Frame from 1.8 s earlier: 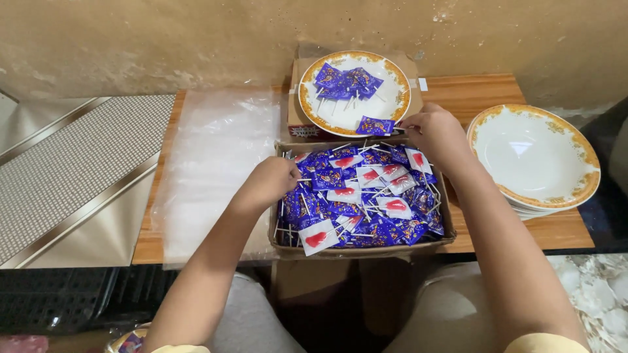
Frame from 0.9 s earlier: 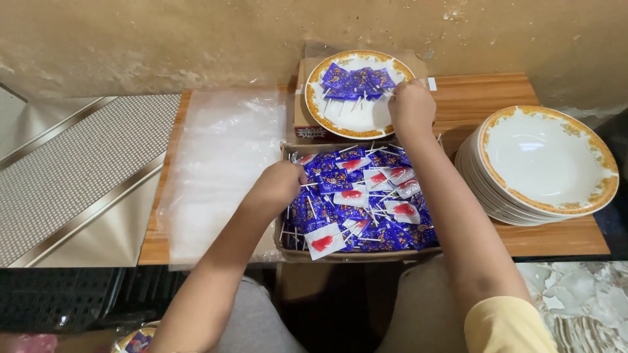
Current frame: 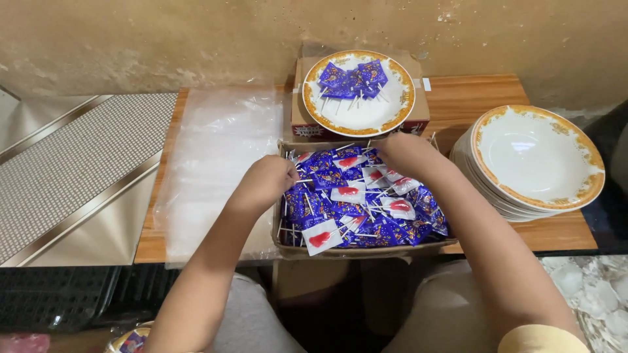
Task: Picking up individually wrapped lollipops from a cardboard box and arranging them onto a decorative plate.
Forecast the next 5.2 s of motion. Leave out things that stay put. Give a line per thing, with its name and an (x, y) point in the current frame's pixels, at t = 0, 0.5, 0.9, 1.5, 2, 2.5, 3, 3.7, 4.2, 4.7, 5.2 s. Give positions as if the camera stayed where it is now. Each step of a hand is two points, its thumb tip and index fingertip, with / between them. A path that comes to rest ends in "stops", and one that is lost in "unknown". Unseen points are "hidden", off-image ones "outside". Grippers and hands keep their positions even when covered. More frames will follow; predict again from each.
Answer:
purple wrapped lollipop: (327, 179) (332, 130) (341, 117) (336, 77) stops
purple wrapped lollipop: hidden hidden hidden hidden hidden (362, 173) (365, 174) (370, 116) (355, 106) (357, 94) (352, 74)
left hand: (292, 183)/(294, 184) (297, 149)/(299, 145) (312, 130)/(314, 127) (324, 93)/(325, 94) (339, 97)/(331, 94) (294, 168)/(290, 167) (309, 170)/(311, 165) (302, 183)/(305, 183) (297, 185)/(299, 188) stops
right hand: (379, 154)/(375, 151) (394, 156)/(398, 158) (395, 169)/(400, 173) (400, 170)/(404, 173) (396, 173)/(402, 176) (398, 176)/(401, 177) (406, 167)/(404, 168) (407, 127)/(405, 123) (394, 112)/(392, 109) (395, 104)/(391, 103) (376, 89)/(374, 91)

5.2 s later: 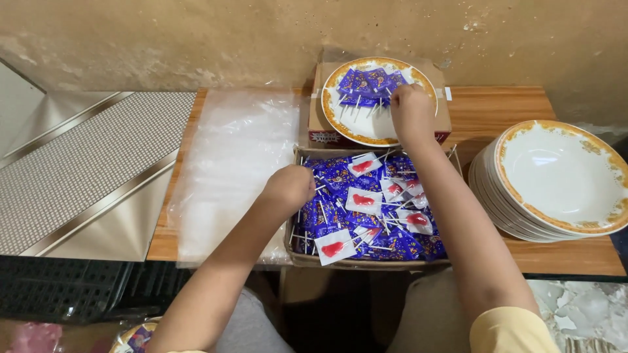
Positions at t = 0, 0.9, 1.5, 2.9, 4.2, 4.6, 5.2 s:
purple wrapped lollipop: hidden hidden (387, 192) (356, 78) stops
purple wrapped lollipop: hidden hidden hidden hidden (439, 173) (425, 139) (404, 108)
left hand: (309, 194)/(309, 197) (311, 189)/(310, 191) (317, 179)/(316, 184) (346, 103)/(341, 106) (385, 197)/(386, 201) (340, 192)/(341, 191) (324, 192)/(324, 194)
right hand: (397, 99)/(395, 101) (403, 176)/(399, 175) (422, 183)/(420, 184) (428, 197)/(433, 200) (491, 178)/(482, 189) (467, 148)/(466, 143) (439, 120)/(438, 118)

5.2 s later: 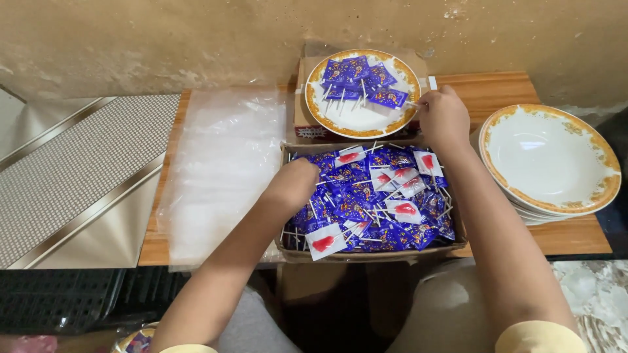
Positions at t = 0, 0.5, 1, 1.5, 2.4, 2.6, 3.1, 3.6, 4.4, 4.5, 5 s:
purple wrapped lollipop: (388, 97) (384, 77) (376, 70) (377, 68) (377, 68) (377, 68) (377, 68) (377, 68) hidden hidden hidden
purple wrapped lollipop: (350, 156) (350, 156) (350, 156) (350, 156) (342, 116) (341, 99) (328, 74) stops
purple wrapped lollipop: hidden hidden hidden hidden hidden hidden hidden hidden (380, 168) (375, 157) (384, 110)
left hand: (312, 185)/(312, 187) (311, 182)/(309, 184) (303, 185)/(301, 187) (294, 178)/(291, 180) (312, 129)/(312, 131) (314, 114)/(314, 115) (315, 96)/(314, 89) (328, 96)/(322, 89) (293, 168)/(296, 164) (304, 170)/(309, 163) (308, 183)/(312, 180)
right hand: (423, 107)/(422, 105) (412, 95)/(412, 94) (392, 92)/(393, 90) (380, 162)/(380, 159) (394, 181)/(397, 182) (394, 180)/(395, 180) (395, 185)/(395, 186) (407, 183)/(406, 183) (410, 167)/(406, 166) (409, 154)/(407, 153) (415, 114)/(413, 113)

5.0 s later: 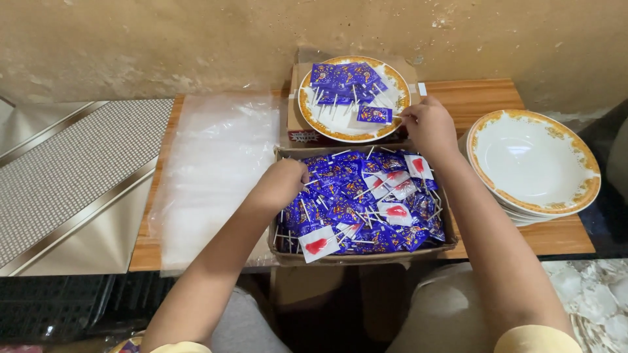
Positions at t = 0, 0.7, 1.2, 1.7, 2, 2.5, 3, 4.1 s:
purple wrapped lollipop: (375, 115) (384, 81) (378, 71) stops
purple wrapped lollipop: hidden hidden hidden hidden hidden (336, 145) (337, 119) (336, 103)
left hand: (302, 187)/(306, 183) (299, 188)/(300, 188) (298, 186)/(297, 189) (298, 184)/(292, 184) (300, 184)/(294, 185) (298, 158)/(299, 158) (309, 128)/(310, 130) (303, 112)/(305, 114)
right hand: (405, 119)/(403, 118) (401, 102)/(405, 101) (397, 97)/(399, 95) (386, 169)/(382, 168) (383, 182)/(381, 177) (404, 184)/(404, 184) (407, 180)/(407, 180) (410, 181)/(411, 183)

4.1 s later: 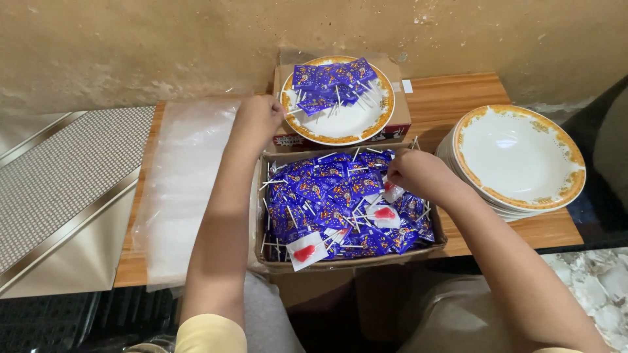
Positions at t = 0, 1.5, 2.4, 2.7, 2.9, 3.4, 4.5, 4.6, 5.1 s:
purple wrapped lollipop: (315, 104) (305, 76) hidden hidden hidden hidden hidden hidden hidden
purple wrapped lollipop: hidden (362, 144) (350, 83) (345, 75) (343, 72) hidden hidden hidden hidden
purple wrapped lollipop: hidden hidden hidden hidden hidden hidden (302, 129) (304, 133) (305, 113)
purple wrapped lollipop: hidden hidden hidden hidden hidden hidden (389, 121) (391, 117) (379, 109)
left hand: (282, 114)/(284, 116) (292, 173)/(294, 168) (271, 186)/(271, 178) (271, 187)/(270, 180) (274, 188)/(275, 181) (298, 184)/(298, 177) (301, 147)/(308, 121) (299, 137)/(308, 127) (302, 119)/(303, 104)
right hand: (394, 180)/(396, 181) (386, 147)/(386, 143) (369, 91)/(368, 89) (355, 89)/(354, 85) (346, 87)/(345, 86) (334, 167)/(331, 168) (390, 121)/(394, 116) (387, 119)/(392, 112) (382, 112)/(382, 104)

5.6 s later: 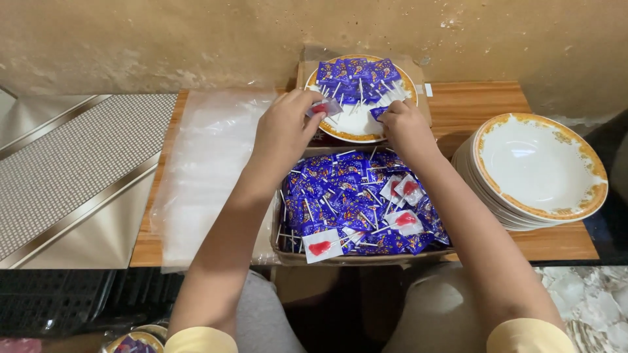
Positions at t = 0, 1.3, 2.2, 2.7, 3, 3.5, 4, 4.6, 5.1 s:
purple wrapped lollipop: (326, 108) (367, 120) (371, 117) (371, 117) (371, 117) (371, 117) (371, 117) hidden hidden
purple wrapped lollipop: hidden hidden hidden (417, 165) (405, 149) (405, 118) (386, 107) (362, 115) (362, 116)
purple wrapped lollipop: hidden hidden hidden hidden hidden (328, 131) (326, 115) (329, 108) (327, 110)
left hand: (321, 114)/(323, 100) (361, 129)/(363, 127) (374, 150)/(375, 147) (333, 178)/(333, 173) (341, 183)/(338, 179) (307, 138)/(325, 129) (321, 118)/(330, 113) (327, 113)/(333, 106) (323, 115)/(329, 111)
right hand: (387, 124)/(383, 122) (432, 110)/(431, 110) (406, 168)/(420, 164) (423, 170)/(412, 159) (419, 153)/(403, 137) (409, 121)/(410, 107) (391, 103)/(388, 102) (367, 122)/(362, 120) (369, 124)/(368, 123)

